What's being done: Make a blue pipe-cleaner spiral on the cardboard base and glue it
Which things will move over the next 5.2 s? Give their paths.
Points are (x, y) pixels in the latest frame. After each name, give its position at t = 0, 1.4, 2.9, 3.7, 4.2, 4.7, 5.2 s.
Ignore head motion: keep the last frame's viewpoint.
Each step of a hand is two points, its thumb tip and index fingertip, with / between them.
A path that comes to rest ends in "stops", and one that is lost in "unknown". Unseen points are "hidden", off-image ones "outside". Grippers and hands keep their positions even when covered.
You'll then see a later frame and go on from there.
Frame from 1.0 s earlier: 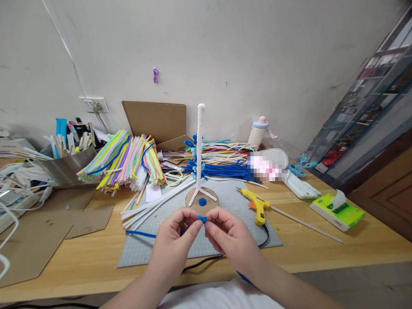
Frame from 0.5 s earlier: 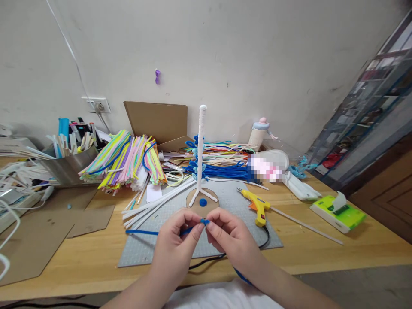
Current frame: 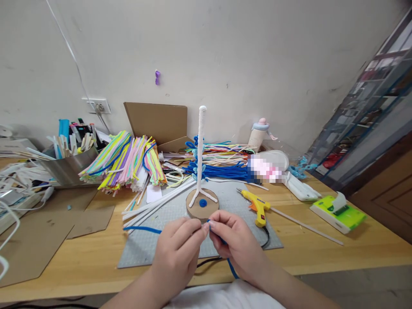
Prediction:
blue pipe cleaner: (154, 231) (144, 240) (148, 234) (154, 234) (150, 241) (146, 245) hidden
blue pipe cleaner: (232, 269) (231, 258) (268, 250) (212, 260) (230, 267) (249, 292) (191, 263)
left hand: (199, 236)/(213, 231) (199, 237)/(209, 240) (195, 263)/(196, 269) (199, 265)/(201, 271) (205, 261)/(209, 264) (202, 261)/(205, 277) unknown
right hand: (206, 220)/(213, 230) (208, 235)/(211, 239) (212, 270)/(218, 270) (217, 266)/(223, 263) (217, 256)/(220, 262) (216, 273)/(225, 272) (232, 245)/(233, 255)

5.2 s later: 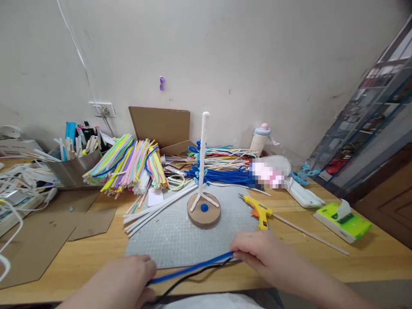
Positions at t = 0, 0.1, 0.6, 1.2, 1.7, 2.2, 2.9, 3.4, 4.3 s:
blue pipe cleaner: (193, 269) (197, 264) (197, 239) (197, 217) (202, 223) (199, 227) (200, 225) (183, 241) (197, 237)
blue pipe cleaner: hidden hidden hidden hidden (239, 152) (238, 176) (235, 280) (235, 279) (240, 274)
right hand: (235, 251)/(235, 261) (219, 258)/(220, 267) (210, 234)/(211, 240) (236, 159)/(238, 159) (262, 122)/(261, 121) unknown

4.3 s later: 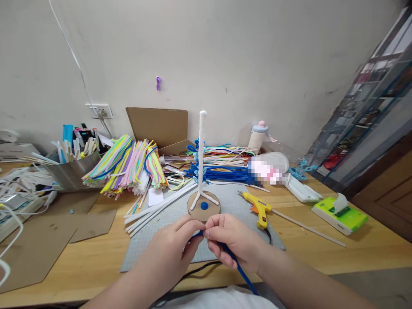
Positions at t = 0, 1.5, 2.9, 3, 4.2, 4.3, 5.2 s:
blue pipe cleaner: (197, 234) (201, 253) (194, 255) (194, 255) (195, 249) hidden hidden
blue pipe cleaner: (239, 269) hidden (258, 243) (256, 240) (221, 257) (222, 257) (187, 233)
left hand: (197, 237)/(207, 234) (195, 258)/(197, 261) (197, 261)/(199, 272) (198, 264)/(200, 274) (192, 254)/(198, 257) (191, 252)/(197, 258) (186, 234)/(189, 212)
right hand: (203, 232)/(207, 236) (210, 268)/(215, 272) (211, 268)/(216, 269) (212, 274)/(218, 276) (203, 250)/(203, 249) (202, 248)/(202, 249) (199, 231)/(200, 237)

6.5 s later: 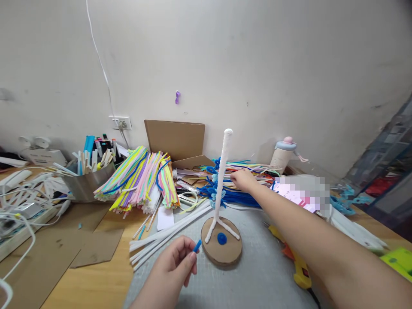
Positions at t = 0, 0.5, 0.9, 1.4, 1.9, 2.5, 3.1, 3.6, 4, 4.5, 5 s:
blue pipe cleaner: (197, 246) (203, 250) (202, 257) outside (216, 287) (218, 301) (218, 295) (218, 297) (212, 308) outside outside
blue pipe cleaner: hidden (242, 149) (271, 190) (226, 305) (223, 292) (223, 300) (223, 296) (223, 299) outside outside outside
left hand: (205, 251)/(199, 258) (210, 251)/(205, 253) (206, 258)/(202, 259) (223, 290)/(214, 284) (231, 305)/(212, 297) outside/(221, 305) (231, 308)/(214, 296) (231, 308)/(216, 299) outside outside outside
right hand: (229, 182)/(230, 178) (251, 154)/(248, 155) (275, 205)/(270, 201) outside (223, 298)/outside (223, 293)/outside (224, 301)/outside (224, 302)/outside (225, 290)/(230, 303) outside outside

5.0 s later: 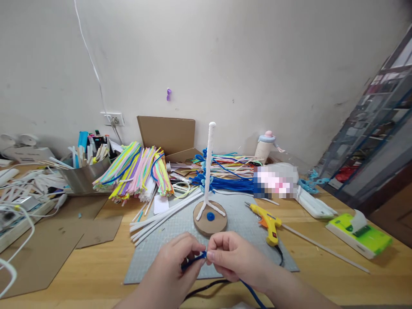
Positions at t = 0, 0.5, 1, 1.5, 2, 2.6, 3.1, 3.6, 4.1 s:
blue pipe cleaner: (191, 262) (175, 283) (157, 307) (165, 303) (185, 281) (204, 259) hidden hidden hidden
blue pipe cleaner: (252, 293) (246, 291) (257, 237) (266, 271) (250, 304) (247, 294) outside (193, 275) (214, 250)
left hand: (201, 258)/(206, 260) (197, 264)/(201, 274) (196, 272)/(199, 276) (199, 273)/(199, 273) (198, 273)/(202, 282) (197, 263)/(202, 269) (196, 280)/(197, 289) (175, 275)/(175, 282) (213, 248)/(210, 260)
right hand: (206, 253)/(212, 260) (207, 262)/(209, 265) (209, 286)/(215, 283) (213, 288)/(221, 287) (213, 270)/(213, 268) (214, 264)/(211, 261) (212, 281)/(213, 278) (221, 262)/(224, 270) (225, 244)/(225, 254)

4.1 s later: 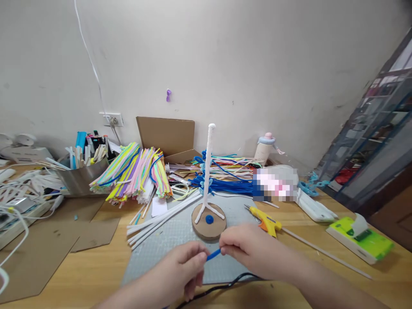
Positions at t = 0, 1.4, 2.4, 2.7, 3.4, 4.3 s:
blue pipe cleaner: (212, 255) (189, 230) (202, 233) (203, 232) (206, 235) (207, 235)
blue pipe cleaner: hidden (289, 186) outside outside (209, 237) (251, 296)
left hand: (212, 253)/(209, 266) (184, 240)/(182, 270) (210, 232)/(201, 235) (208, 231)/(201, 231) (212, 237)/(205, 238) (201, 250)/(214, 244)
right hand: (224, 249)/(224, 259) (284, 157)/(280, 156) (209, 243)/(205, 245) (205, 239)/(204, 243) (209, 233)/(209, 251) (209, 237)/(212, 245)

